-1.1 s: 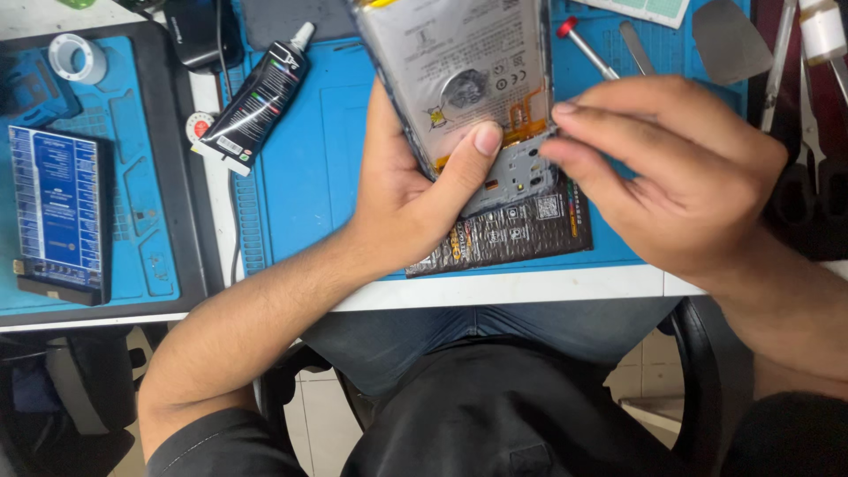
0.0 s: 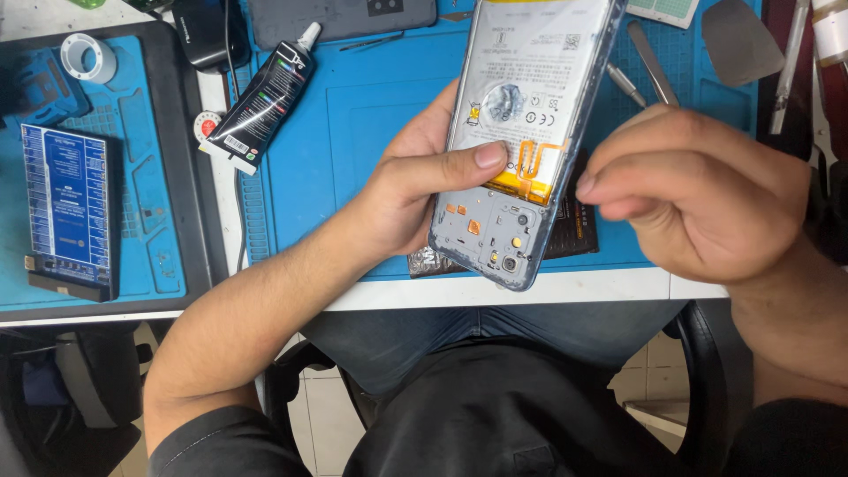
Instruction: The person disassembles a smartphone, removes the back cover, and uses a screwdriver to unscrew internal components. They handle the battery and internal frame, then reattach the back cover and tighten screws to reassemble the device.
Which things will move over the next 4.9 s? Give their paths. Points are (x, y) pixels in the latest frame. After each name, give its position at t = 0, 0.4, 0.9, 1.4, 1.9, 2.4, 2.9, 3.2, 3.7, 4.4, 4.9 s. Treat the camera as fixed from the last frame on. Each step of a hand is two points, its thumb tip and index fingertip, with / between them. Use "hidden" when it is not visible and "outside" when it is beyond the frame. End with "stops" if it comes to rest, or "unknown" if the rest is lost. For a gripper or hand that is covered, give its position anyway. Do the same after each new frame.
smartphone with exposed battery: (522, 117) (525, 114) (522, 112) (509, 91) (536, 126) (520, 120) (515, 112) (515, 122) (544, 98) (545, 128) (545, 131)
left hand: (491, 154)/(519, 77) (498, 158)/(509, 67) (500, 159)/(508, 64) (492, 147)/(484, 61) (487, 177)/(523, 86) (477, 159)/(514, 81) (480, 153)/(501, 60) (480, 158)/(504, 75) (512, 161)/(517, 86) (515, 136)/(544, 68) (522, 157)/(543, 79)
right hand: (594, 209)/(596, 175) (568, 202)/(585, 156) (571, 207)/(587, 162) (570, 180)/(590, 156) (669, 119)/(696, 95) (632, 135)/(636, 134) (560, 192)/(564, 182) (564, 195)/(565, 186) (740, 73)/(700, 94) (526, 211)/(536, 172) (523, 215)/(526, 188)

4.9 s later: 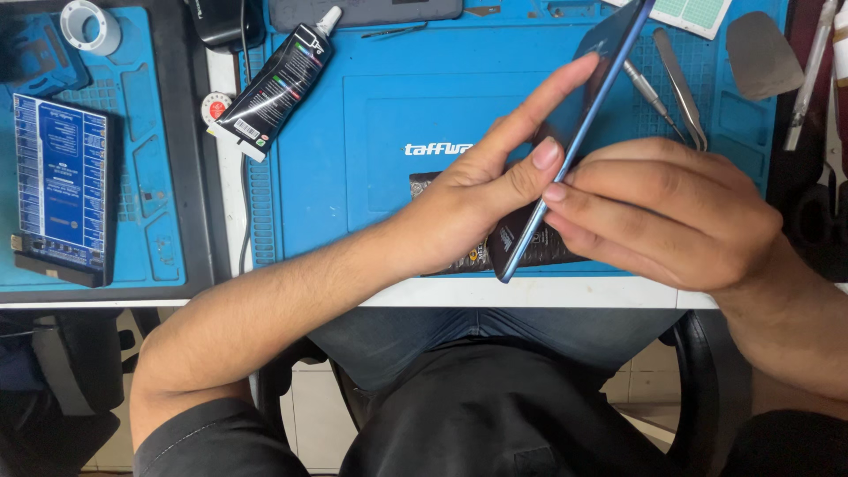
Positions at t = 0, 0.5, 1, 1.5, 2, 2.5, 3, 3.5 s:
smartphone with exposed battery: (574, 133) (577, 153) (570, 150) (586, 167) (430, 134) (440, 203) (484, 204) (461, 222)
left hand: (551, 158)/(573, 79) (563, 169)/(587, 100) (558, 166)/(580, 96) (560, 179)/(597, 113) (400, 146)/(453, 77) (431, 211)/(483, 160) (470, 192)/(515, 143) (400, 308)/(420, 302)
right hand: (544, 217)/(553, 190) (555, 230)/(563, 205) (564, 232)/(567, 203) (704, 118)/(721, 96) (559, 195)/(539, 181) (593, 145)/(584, 145) (591, 176)/(588, 168) (459, 282)/(453, 258)

